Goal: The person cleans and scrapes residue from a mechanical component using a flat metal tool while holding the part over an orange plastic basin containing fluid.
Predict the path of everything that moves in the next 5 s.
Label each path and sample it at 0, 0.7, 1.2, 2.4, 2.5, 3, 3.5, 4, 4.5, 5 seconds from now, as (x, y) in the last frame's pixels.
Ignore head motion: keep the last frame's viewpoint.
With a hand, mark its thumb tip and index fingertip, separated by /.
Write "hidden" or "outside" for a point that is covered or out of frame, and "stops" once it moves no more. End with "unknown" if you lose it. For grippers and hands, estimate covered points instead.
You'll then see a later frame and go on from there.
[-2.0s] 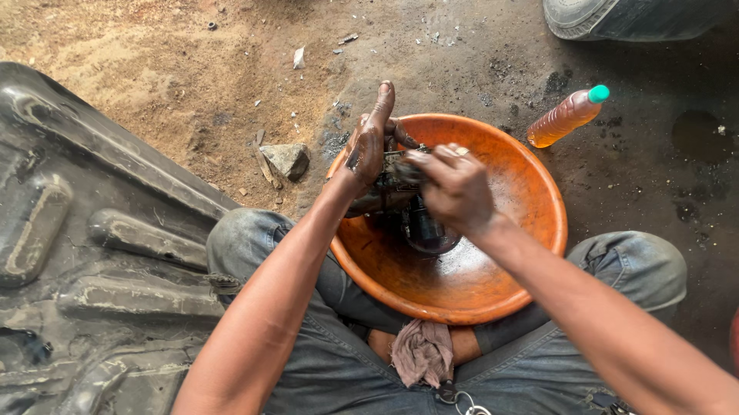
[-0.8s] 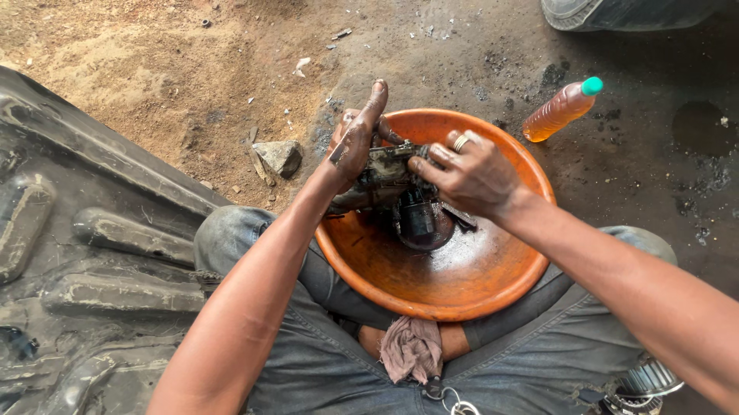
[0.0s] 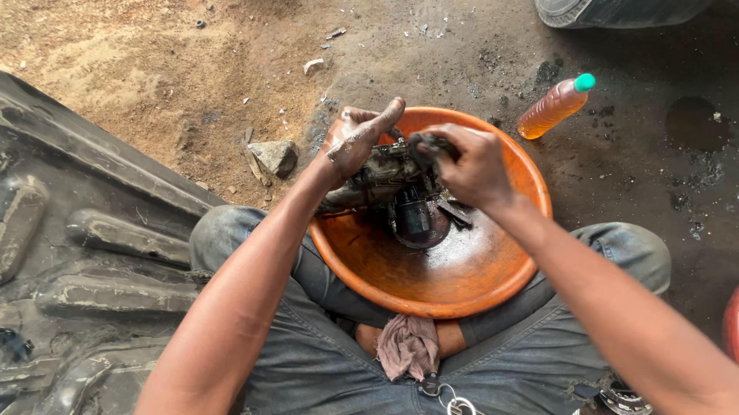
greasy metal engine component: (389, 184) (411, 179) stops
small dark oil-soaked rag: (427, 150) (477, 165) (460, 190) (455, 219) stops
flat metal scraper blade: (455, 214) (455, 214) hidden hidden hidden hidden hidden (440, 150) (442, 137) (416, 142)
left hand: (401, 106)/(396, 137) (420, 186)/(395, 126) (402, 177)/(403, 138) (401, 180)/(406, 127) (401, 181)/(405, 128) (398, 183)/(401, 126) (397, 184)/(401, 129) (399, 185)/(401, 127) (402, 185)/(397, 131) (407, 182)/(398, 136)
right hand: (434, 146)/(424, 136) (455, 160)/(463, 163) (457, 193)/(452, 175) (438, 157)/(442, 170) (443, 167)/(440, 170) (468, 173)/(464, 175) (440, 159)/(439, 162) (450, 173)/(440, 169) (442, 139)/(448, 131) (417, 143)/(424, 140)

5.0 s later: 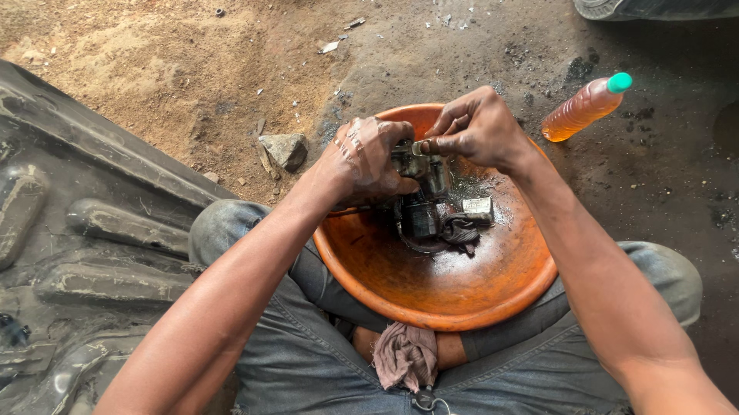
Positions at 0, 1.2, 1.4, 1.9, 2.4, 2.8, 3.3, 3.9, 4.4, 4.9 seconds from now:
flat metal scraper blade: (423, 148) (427, 144) (426, 145) (425, 146) (425, 141) (424, 143) (425, 144) (427, 144) (431, 141) (440, 140)
right hand: (426, 147)/(434, 144) (432, 142)/(442, 148) (432, 143)/(443, 150) (430, 145)/(444, 150) (432, 142)/(447, 152) (431, 143)/(446, 153) (432, 141)/(447, 150) (433, 144)/(448, 150) (441, 137)/(452, 140) (445, 134)/(458, 143)

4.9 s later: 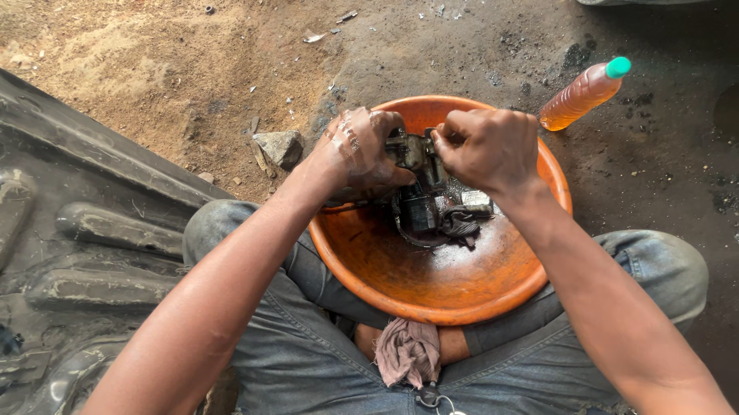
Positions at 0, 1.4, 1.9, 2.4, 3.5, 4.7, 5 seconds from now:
flat metal scraper blade: (431, 135) (427, 140) (423, 139) (428, 156) (430, 151) (432, 156) (426, 160)
right hand: (435, 129)/(449, 137) (434, 142)/(450, 155) (429, 135)/(436, 135) (430, 161)/(432, 157) (433, 150)/(433, 154) (437, 159)/(441, 153) (431, 162)/(437, 159)

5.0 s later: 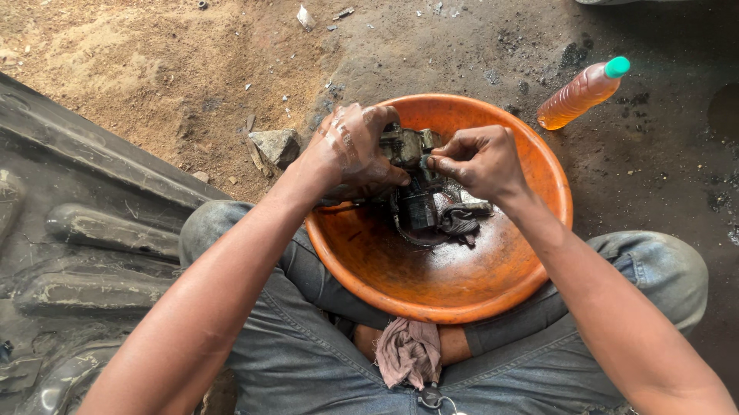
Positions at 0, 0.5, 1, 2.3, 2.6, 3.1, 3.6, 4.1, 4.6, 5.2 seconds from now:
flat metal scraper blade: (426, 159) (426, 158) (428, 158) (409, 159) (410, 150) (416, 149) (414, 151) (418, 153) (412, 159) (411, 154)
left hand: (403, 180)/(388, 122) (402, 181)/(385, 124) (403, 183)/(387, 129) (405, 183)/(390, 138) (406, 180)/(392, 130) (408, 183)/(396, 131) (404, 184)/(393, 133) (406, 183)/(393, 140) (404, 185)/(387, 147) (411, 174)/(395, 142)
right hand: (431, 160)/(437, 158) (433, 158)/(441, 154) (428, 157)/(437, 155) (413, 157)/(426, 161) (423, 145)/(423, 147) (436, 139)/(438, 145) (427, 143)/(437, 147) (416, 151)/(441, 158) (416, 161)/(442, 162) (424, 140)/(442, 148)

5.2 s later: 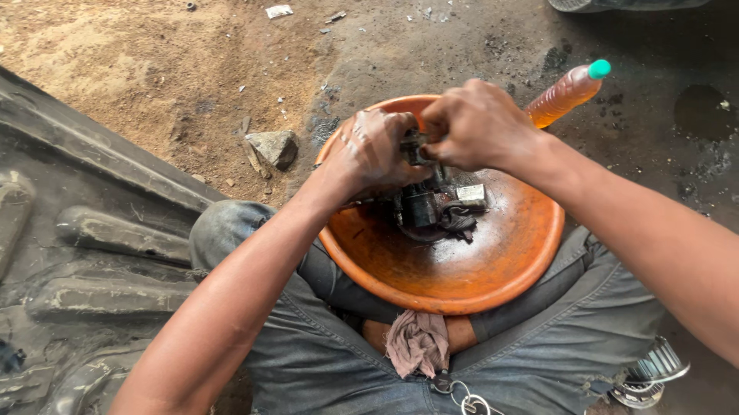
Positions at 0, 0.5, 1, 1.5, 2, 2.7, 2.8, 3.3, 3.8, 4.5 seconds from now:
flat metal scraper blade: (424, 151) (445, 144) (430, 149) (422, 157) (415, 153) (423, 158) (422, 154) (417, 157) (414, 160) (447, 156)
left hand: (427, 169)/(410, 139) (428, 173)/(412, 132) (427, 174)/(409, 138) (426, 171)/(410, 136) (426, 171)/(412, 129) (429, 174)/(408, 140) (430, 172)/(407, 139) (424, 176)/(407, 137) (400, 92)/(418, 111) (406, 87)/(407, 128)
right hand: (435, 138)/(454, 146) (450, 149)/(457, 139) (448, 142)/(445, 141) (430, 153)/(442, 160) (419, 154)/(434, 159) (429, 151)/(446, 155) (432, 146)/(445, 151) (420, 153)/(443, 156) (422, 159)/(433, 156) (433, 177)/(435, 155)

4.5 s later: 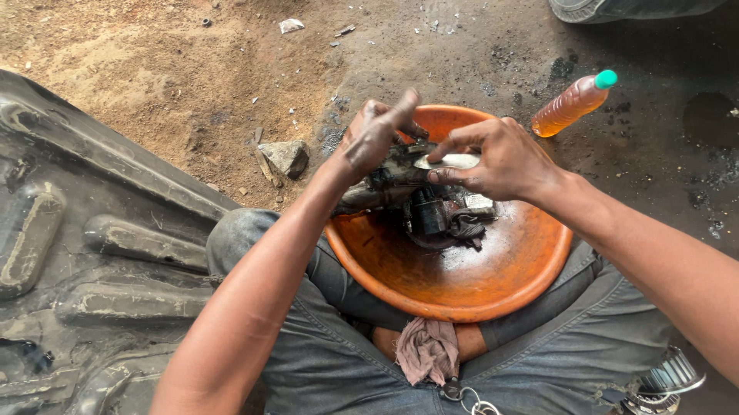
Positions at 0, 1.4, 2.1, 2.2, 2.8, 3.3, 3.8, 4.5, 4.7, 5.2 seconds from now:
flat metal scraper blade: (448, 161) (447, 170) (442, 172) (443, 177) (446, 178) (449, 179) (444, 180) (438, 179) (445, 188) (438, 180)
left hand: (407, 96)/(409, 135) (414, 142)/(420, 135) (413, 139)/(415, 132) (414, 144)/(418, 135) (414, 145)/(419, 140) (415, 143)/(418, 143) (412, 144)/(415, 144) (414, 149)/(422, 144) (416, 148)/(421, 146) (416, 147)/(416, 149)
right hand: (435, 181)/(436, 160) (424, 174)/(428, 165) (420, 175)/(426, 165) (416, 179)/(424, 169) (425, 180)/(426, 177) (426, 176)/(429, 176) (425, 183)/(428, 180) (414, 184)/(423, 185) (417, 189)/(430, 191) (414, 179)/(422, 182)

